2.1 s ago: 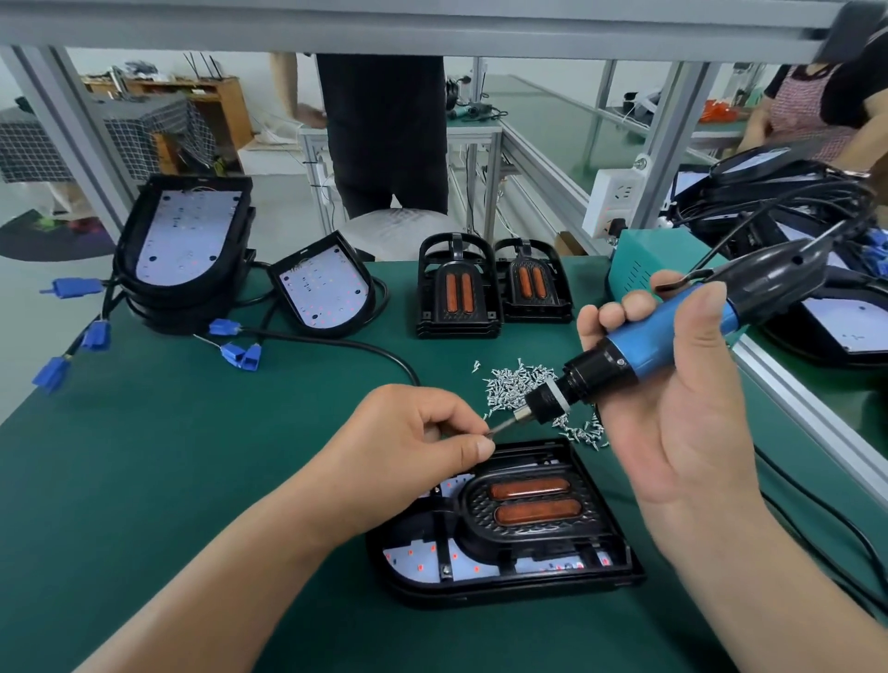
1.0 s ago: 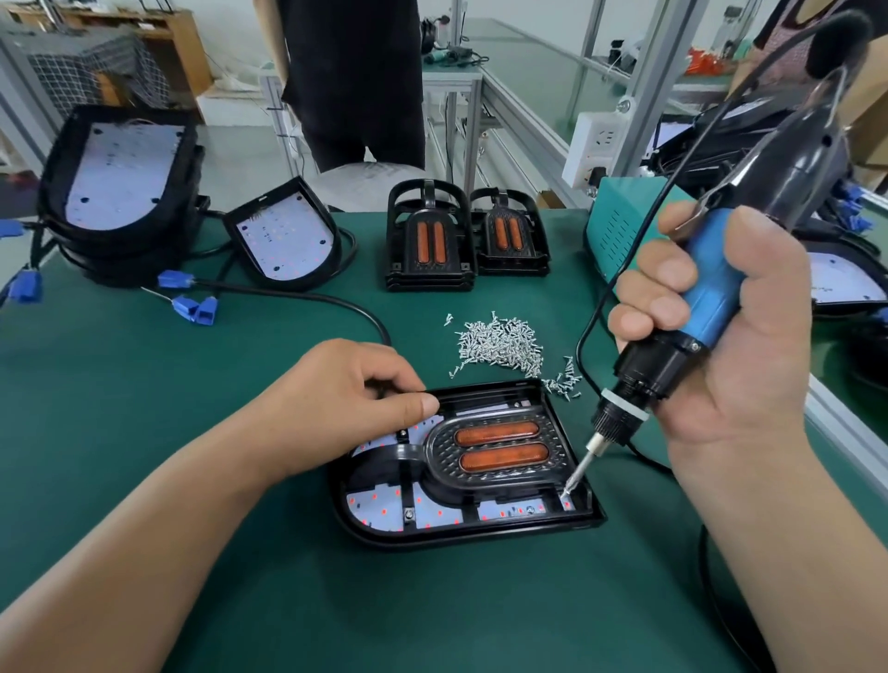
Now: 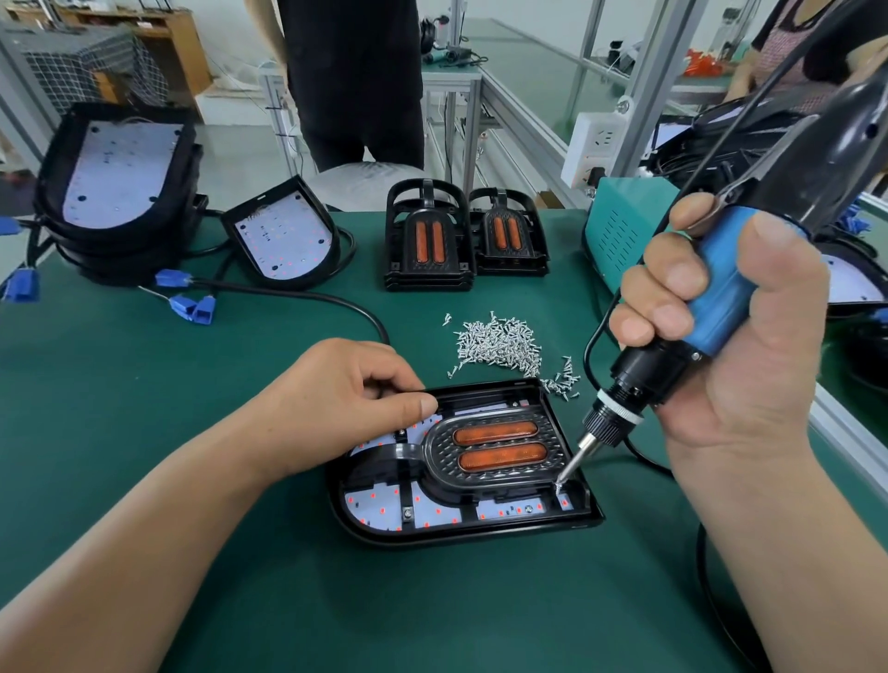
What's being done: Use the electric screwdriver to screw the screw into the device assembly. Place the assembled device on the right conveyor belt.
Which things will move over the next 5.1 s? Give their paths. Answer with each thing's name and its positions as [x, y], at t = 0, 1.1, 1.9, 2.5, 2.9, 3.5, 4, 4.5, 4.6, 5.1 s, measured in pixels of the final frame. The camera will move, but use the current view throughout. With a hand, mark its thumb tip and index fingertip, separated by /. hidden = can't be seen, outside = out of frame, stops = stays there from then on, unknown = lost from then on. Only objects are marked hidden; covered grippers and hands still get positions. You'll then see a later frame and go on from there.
blue and black electric screwdriver: [720, 284] [719, 298] [713, 303] [715, 318] [727, 274] [667, 328] [651, 339] [662, 345] stops
small silver screw: [558, 488] [557, 503] [554, 501] [552, 512] [554, 502] [554, 502] [554, 502] hidden hidden hidden
left hand: [427, 405]/[412, 412] [430, 405]/[415, 416] [431, 406]/[413, 417] [433, 404]/[417, 415] [432, 406]/[418, 418] [430, 403]/[413, 417] [409, 363]/[395, 388] [392, 345]/[372, 362] [408, 372]/[374, 384] [400, 399]/[388, 408]
right hand: [716, 222]/[672, 225] [718, 245]/[645, 241] [707, 255]/[645, 243] [685, 292]/[625, 266] [766, 198]/[688, 220] [612, 323]/[661, 325] [620, 326]/[663, 340] [393, 300]/[405, 307] [362, 298]/[380, 297] [388, 293]/[368, 291]

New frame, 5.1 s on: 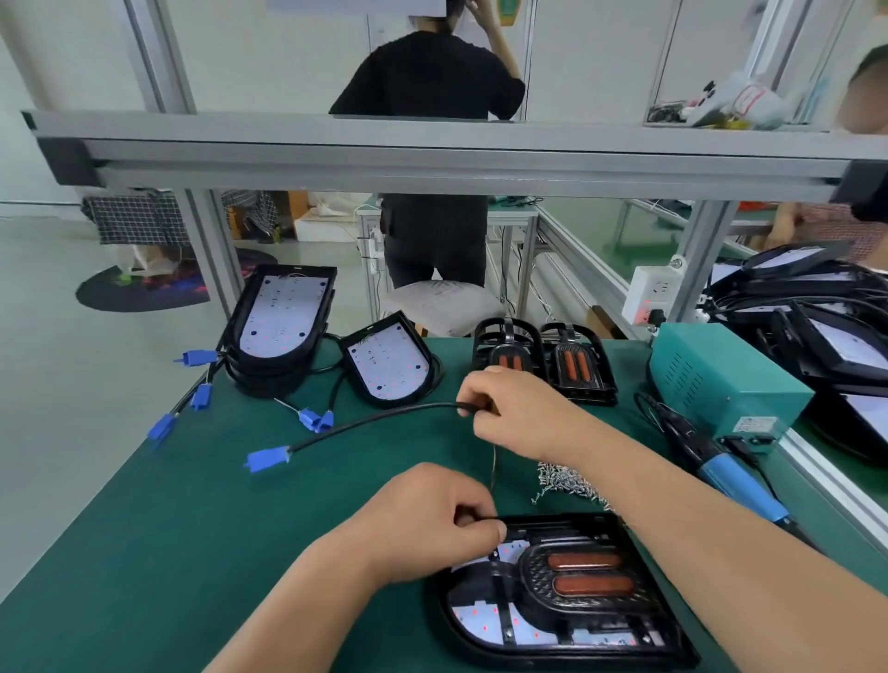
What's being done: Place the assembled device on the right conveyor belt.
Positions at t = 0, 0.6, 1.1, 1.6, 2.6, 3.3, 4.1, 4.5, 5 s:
assembled black lamp with orange strips and cable: [558, 590] [525, 515] [510, 465] [508, 436] outside outside outside outside outside
left hand: [497, 525]/[483, 531] [477, 472]/[455, 488] [452, 441]/[438, 465] [450, 433]/[444, 455] [466, 435]/[477, 454] [473, 439]/[483, 458] [459, 440]/[464, 459] [476, 439]/[484, 456] [480, 440]/[497, 469]
right hand: [482, 422]/[466, 420] [593, 468]/[536, 443] [569, 438]/[599, 376] [537, 462]/[511, 450] outside outside outside outside outside

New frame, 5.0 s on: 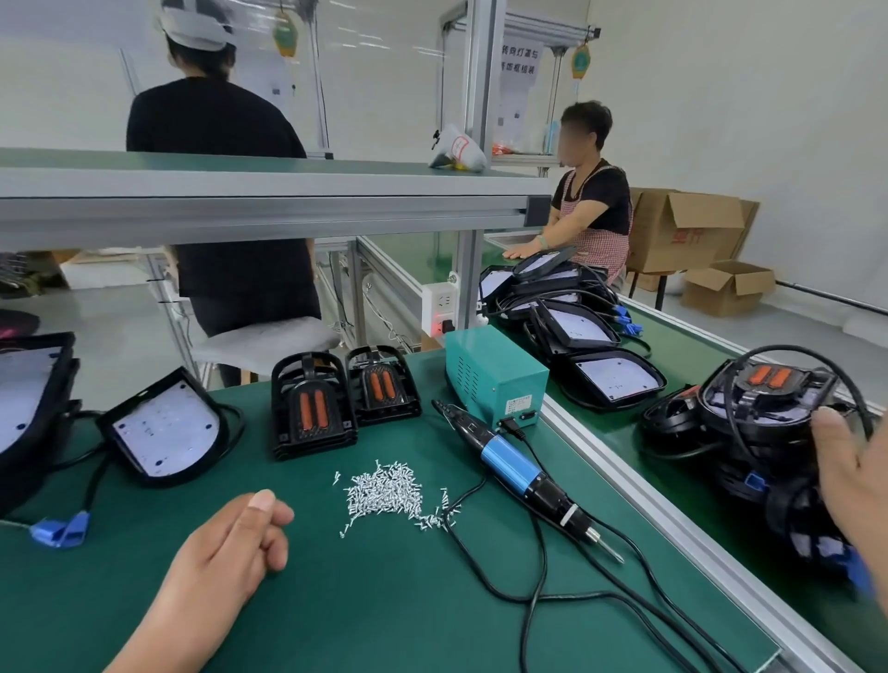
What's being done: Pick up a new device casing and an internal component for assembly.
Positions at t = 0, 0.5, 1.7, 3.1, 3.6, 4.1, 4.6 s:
black casing with white LED board and cable: [165, 429] [165, 429] [162, 435] [265, 621] [289, 649] [284, 665] [313, 656]
black insert frame with two orange strips: [312, 402] [312, 402] [312, 402] [312, 402] [302, 402] [300, 403] [295, 447]
left hand: [259, 497]/[289, 519] [269, 514]/[290, 522] [131, 515]/[158, 514] [170, 602]/[144, 585] [220, 604]/[176, 603] [239, 587]/[233, 614] [232, 612]/[189, 620]
right hand: [832, 407]/[872, 440] [651, 409]/[658, 363] [211, 466]/[205, 465] [349, 421]/[346, 429] [268, 421]/[314, 384] [295, 413]/[322, 389] [319, 478]/[307, 411]

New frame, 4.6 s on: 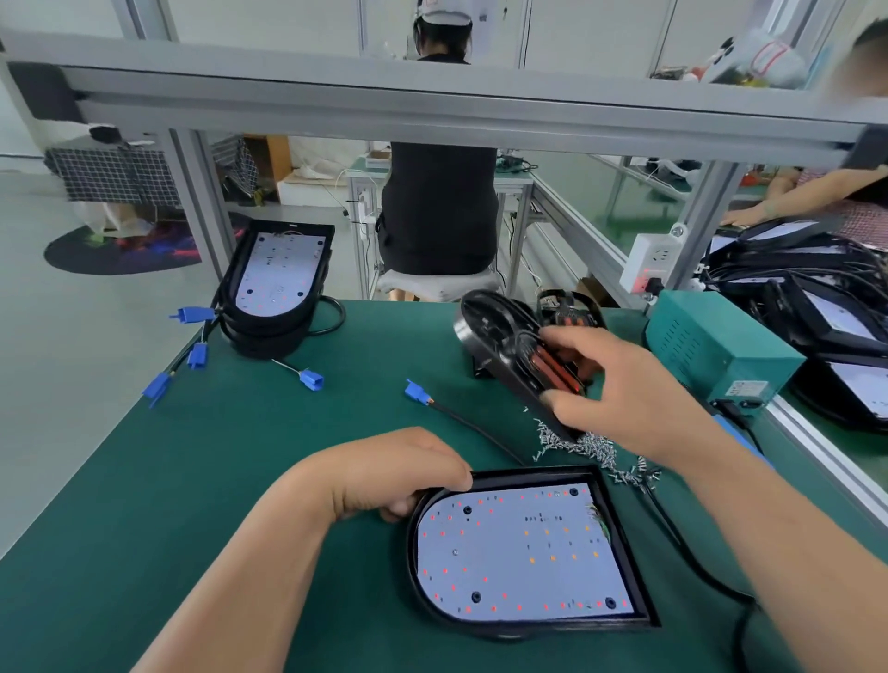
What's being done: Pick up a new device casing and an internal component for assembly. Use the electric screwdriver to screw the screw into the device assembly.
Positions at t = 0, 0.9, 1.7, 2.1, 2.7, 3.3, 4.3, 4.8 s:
blue and black electric screwdriver: [737, 436] [737, 436] [737, 436] [735, 449] [749, 410] [765, 349] [673, 372] [668, 374]
black insert frame with two orange strips: [524, 364] [541, 555] [552, 528] stops
left hand: [461, 487]/[427, 481] [488, 461]/[450, 513] [489, 482]/[473, 503] [425, 419]/[446, 399] [448, 397]/[455, 420] [467, 436]/[487, 432] [497, 453]/[503, 442] [513, 453]/[517, 443]
right hand: [548, 398]/[537, 333] [584, 580]/[529, 520] [667, 433]/[666, 417] [708, 472]/[752, 467] [711, 422]/[698, 410] [750, 308]/[744, 316] [667, 327]/[658, 339] [646, 334]/[653, 337]

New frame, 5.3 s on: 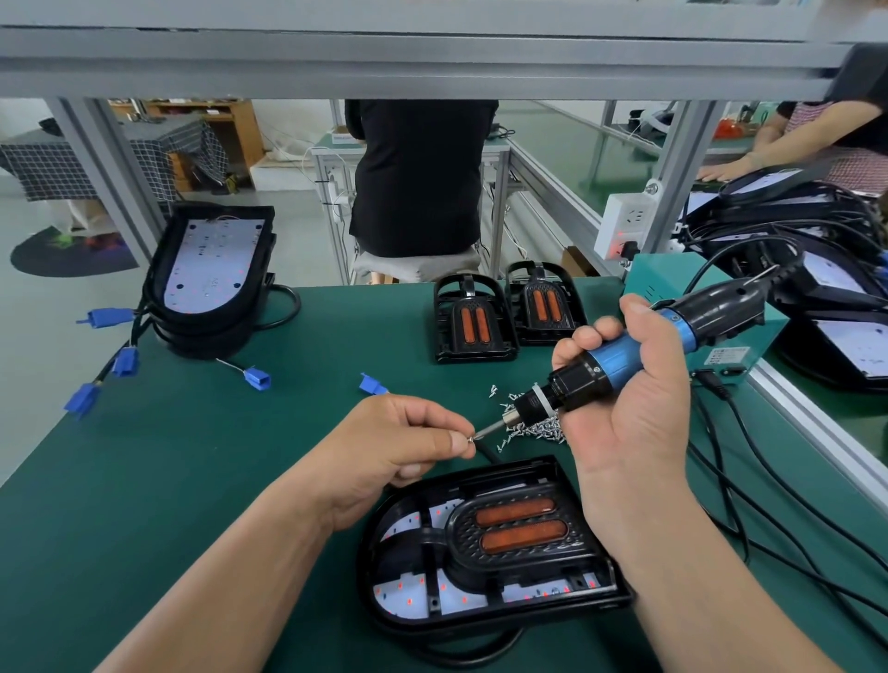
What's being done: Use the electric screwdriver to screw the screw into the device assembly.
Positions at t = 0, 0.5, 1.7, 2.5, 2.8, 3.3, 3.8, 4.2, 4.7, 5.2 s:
blue and black electric screwdriver: [635, 350] [629, 345] [698, 322] [657, 323] [643, 329] [621, 332] [607, 340] [680, 334] [641, 351] [621, 326]
small silver screw: [470, 440] [474, 439] [549, 461] [538, 483] [538, 483] [539, 483] [544, 494] [542, 495] hidden hidden
left hand: [465, 450]/[470, 441] [472, 456]/[469, 442] [481, 478]/[453, 497] [484, 481]/[455, 496] [484, 482]/[456, 496] [487, 482]/[458, 497] [491, 486]/[462, 499] [481, 464]/[470, 486] [432, 420]/[449, 422] [439, 417]/[459, 424]
right hand: [612, 305]/[621, 306] [611, 298]/[610, 310] [690, 273]/[669, 284] [633, 282]/[619, 276] [608, 294]/[596, 281] [577, 309]/[575, 293] [561, 337]/[551, 306] [644, 305]/[636, 268] [622, 314]/[617, 304] [607, 279]/[605, 288]

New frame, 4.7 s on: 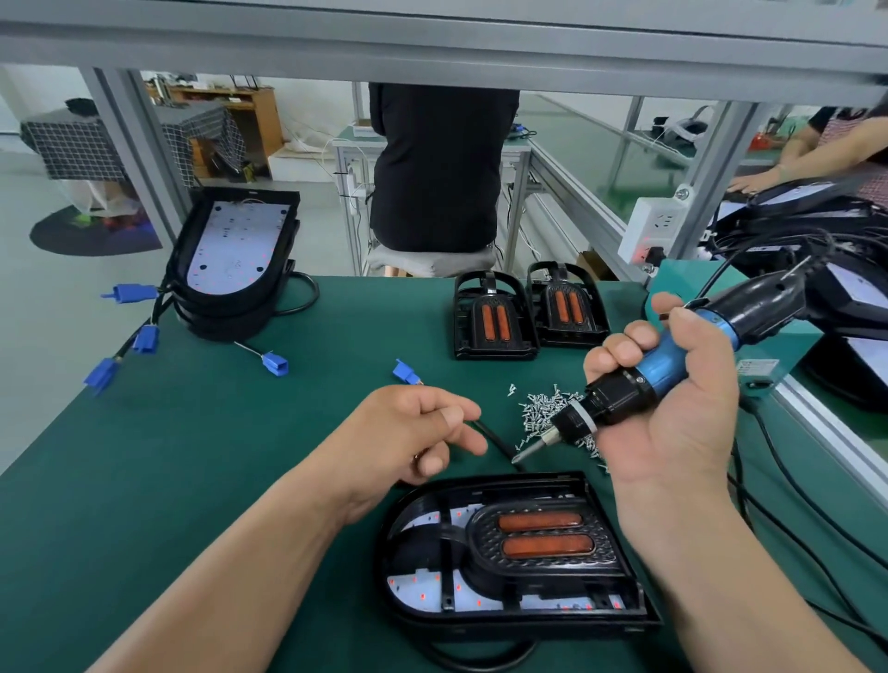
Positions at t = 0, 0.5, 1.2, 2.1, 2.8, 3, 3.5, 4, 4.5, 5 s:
blue and black electric screwdriver: [677, 355] [657, 329] [645, 330] [630, 329] [599, 329] [580, 335] [544, 348] [532, 355] [533, 365] [634, 326]
small silver screw: hidden hidden [480, 429] [476, 428] [463, 484] [455, 505] [445, 518] [440, 523] [440, 523] hidden
left hand: [451, 415]/[468, 418] [459, 412]/[479, 420] [473, 436]/[497, 418] [467, 434]/[486, 407] [451, 474]/[430, 495] [449, 473]/[442, 491] [453, 473]/[436, 495] [456, 478]/[432, 505] [457, 480]/[437, 504] [417, 439]/[448, 404]
right hand: [657, 317]/[652, 307] [643, 280]/[639, 289] [623, 284]/[622, 293] [618, 287]/[613, 300] [566, 303]/[567, 287] [544, 318]/[540, 290] [495, 335]/[500, 303] [479, 351]/[485, 313] [481, 363]/[470, 310] [606, 298]/[611, 277]

